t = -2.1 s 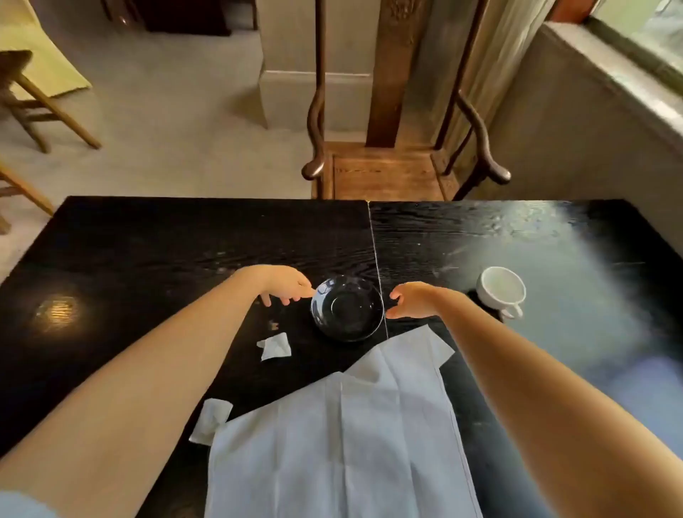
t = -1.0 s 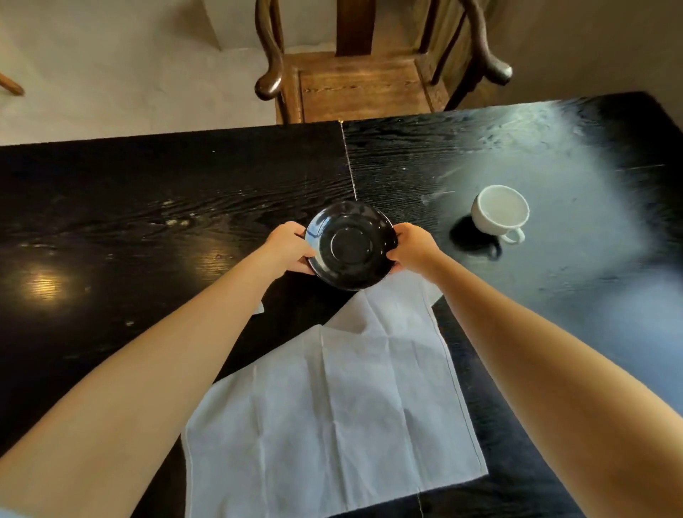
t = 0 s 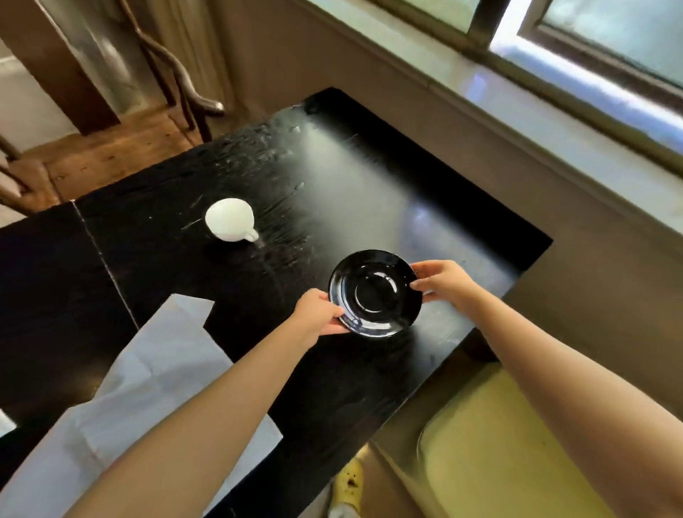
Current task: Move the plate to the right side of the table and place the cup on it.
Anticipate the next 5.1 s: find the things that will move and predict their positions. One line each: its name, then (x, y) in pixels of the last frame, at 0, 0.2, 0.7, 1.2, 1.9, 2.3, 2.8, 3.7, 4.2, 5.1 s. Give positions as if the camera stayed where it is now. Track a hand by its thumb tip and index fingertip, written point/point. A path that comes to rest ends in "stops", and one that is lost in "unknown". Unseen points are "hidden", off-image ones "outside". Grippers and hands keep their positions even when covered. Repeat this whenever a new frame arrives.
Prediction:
black saucer: (376, 293) (390, 309) (389, 317) (397, 316) (397, 324) stops
white cup: (229, 219) (229, 219) (229, 219) (229, 219) (229, 219) (229, 219) (230, 219) (381, 276) (401, 303) (403, 302)
left hand: (340, 316)/(343, 306) (361, 329)/(361, 321) (363, 338)/(360, 330) (372, 338)/(370, 331) (276, 284)/(271, 281) (213, 252)/(202, 232) (228, 241)/(219, 212) (397, 304)/(362, 272) (419, 330)/(380, 302) (359, 291)/(335, 278)
right hand: (417, 290)/(403, 273) (426, 304)/(416, 290) (421, 309)/(410, 294) (431, 305)/(417, 292) (357, 254)/(358, 246) (250, 245)/(262, 226) (250, 232)/(249, 228) (408, 266)/(408, 264) (425, 291)/(420, 288) (464, 280)/(457, 278)

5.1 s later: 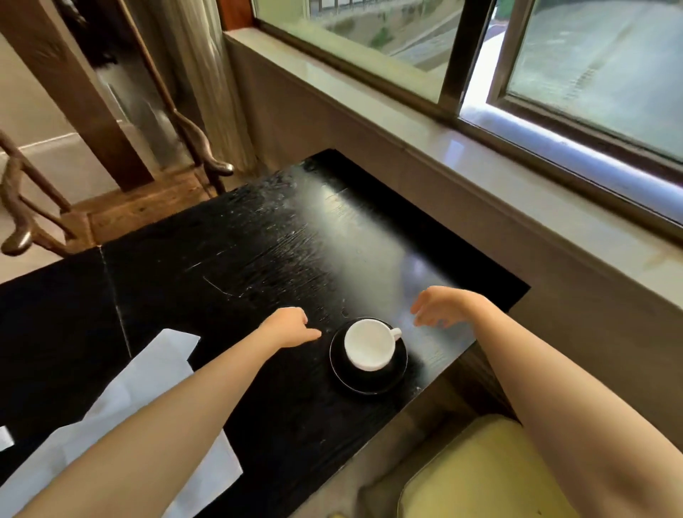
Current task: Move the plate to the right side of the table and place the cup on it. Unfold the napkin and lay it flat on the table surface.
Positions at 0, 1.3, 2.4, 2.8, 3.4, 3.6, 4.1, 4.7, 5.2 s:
white cloth napkin: (133, 427) (133, 427) (131, 517) outside (118, 516) outside (80, 327) (18, 240) (162, 371)
left hand: (320, 331)/(304, 318) outside outside outside outside/(44, 473) outside outside outside outside
right hand: (420, 324)/(417, 322) (94, 477)/(109, 416) (153, 445)/(149, 448) (154, 415)/(175, 398) (98, 397)/(117, 406) outside/(26, 397) (123, 289)/(161, 281) (176, 179)/(173, 173) (275, 411)/(256, 398)

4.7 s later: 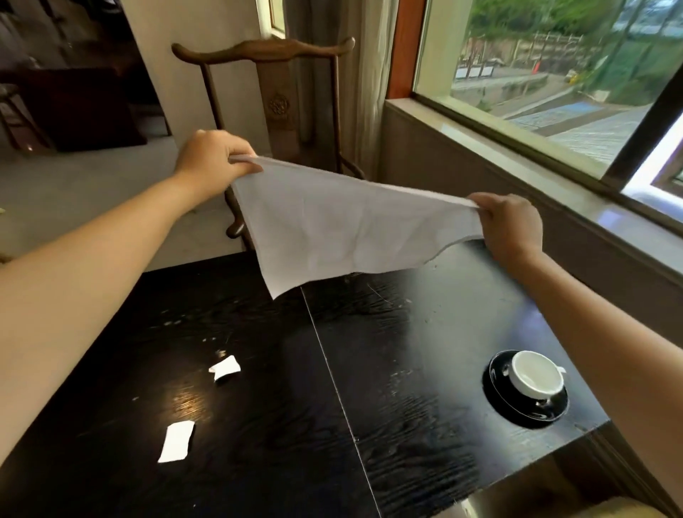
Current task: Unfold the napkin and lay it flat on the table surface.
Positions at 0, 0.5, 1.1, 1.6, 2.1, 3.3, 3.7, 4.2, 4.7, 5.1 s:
white cloth napkin: (341, 224) (351, 346) (351, 378) (350, 386) (350, 386) (350, 386) (350, 386) (350, 386) (352, 376) (350, 351)
left hand: (259, 165)/(253, 164) (263, 402)/(260, 410) (278, 462)/(282, 465) (316, 344)/(314, 328) (314, 318)/(308, 302) (295, 379)/(279, 362) (314, 428)/(299, 410) (296, 486)/(297, 449) (261, 499)/(283, 461) (271, 384)/(277, 380)
right hand: (483, 203)/(470, 199) (454, 403)/(437, 387) (455, 440)/(438, 423) (352, 353)/(357, 334) (331, 315)/(333, 301) (391, 367)/(395, 347) (356, 424)/(356, 398) (434, 455)/(418, 431) (428, 452)/(431, 440) (422, 340)/(425, 345)

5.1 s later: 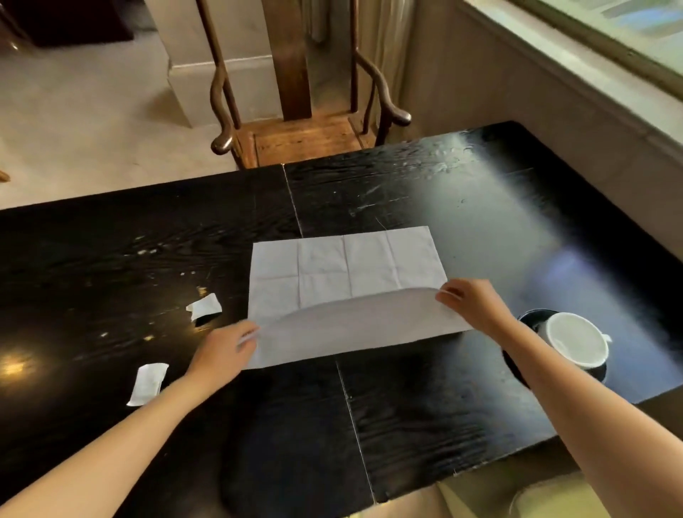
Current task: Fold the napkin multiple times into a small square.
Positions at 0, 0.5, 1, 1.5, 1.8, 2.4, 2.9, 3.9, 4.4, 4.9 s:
white cloth napkin: (349, 299) (348, 280) (348, 286) (348, 285) (348, 282) (349, 274) (348, 267) stops
left hand: (251, 335)/(260, 329) (257, 248)/(261, 246) (261, 240)/(259, 239) (263, 251)/(262, 247) (261, 244)/(264, 240) (262, 237)/(263, 241) (290, 250)/(284, 234) (322, 252)/(309, 235) (294, 278)/(280, 259) (295, 279)/(283, 259)
right hand: (438, 294)/(442, 300) (428, 225)/(427, 229) (421, 238)/(429, 232) (421, 235)/(420, 230) (423, 233)/(422, 232) (424, 228)/(424, 226) (398, 226)/(404, 217) (388, 245)/(395, 227) (389, 245)/(396, 227) (333, 284)/(334, 263)

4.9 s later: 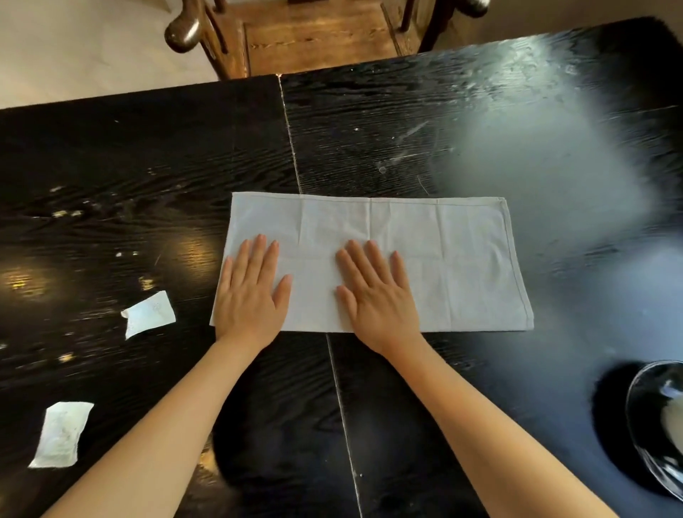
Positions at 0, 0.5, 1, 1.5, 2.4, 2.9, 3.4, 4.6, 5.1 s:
white cloth napkin: (370, 264) (370, 264) (370, 264) (368, 241) (365, 228) stops
left hand: (286, 276)/(268, 239) (287, 311)/(290, 265) (199, 330)/(268, 285) (228, 232)/(235, 233) (241, 194)/(233, 202) (307, 194)/(311, 167) (308, 221)/(287, 187) (372, 226)/(367, 189) (379, 236)/(369, 198)
right hand: (344, 287)/(347, 250) (454, 293)/(465, 250) (513, 336)/(503, 308) (524, 262)/(530, 281) (500, 206)/(501, 207) (387, 200)/(378, 173) (379, 226)/(382, 195) (487, 241)/(514, 236) (473, 221)/(475, 206)

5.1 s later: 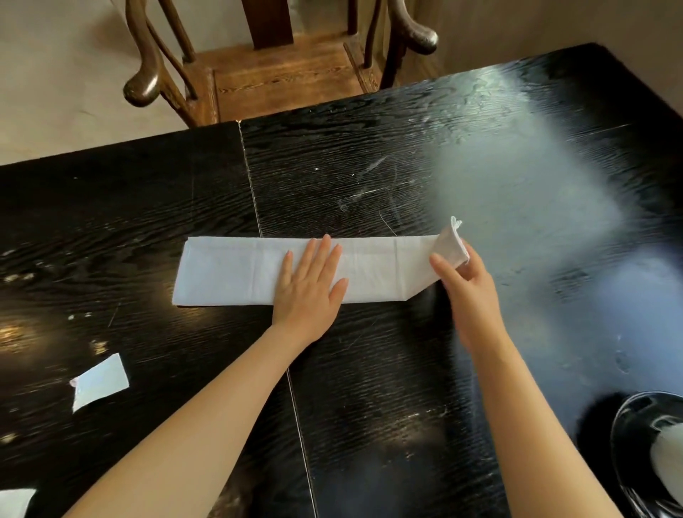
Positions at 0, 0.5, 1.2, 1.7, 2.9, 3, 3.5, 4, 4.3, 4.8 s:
white cloth napkin: (326, 269) (294, 268) (287, 269) (287, 269) (287, 269) (286, 270) (302, 293) (311, 314) (313, 307) (309, 303)
left hand: (343, 277)/(332, 238) (310, 263)/(301, 230) (322, 262)/(315, 230) (330, 274)/(326, 237) (336, 263)/(333, 228) (337, 263)/(334, 229) (329, 309)/(355, 274) (321, 334)/(320, 291) (260, 264)/(227, 241) (268, 268)/(269, 249)
right hand: (434, 257)/(438, 240) (357, 279)/(351, 244) (322, 302)/(337, 254) (351, 267)/(356, 230) (396, 263)/(406, 252) (395, 257)/(394, 266) (378, 365)/(370, 373) (389, 326)/(389, 329) (325, 258)/(331, 246) (310, 249)/(310, 238)

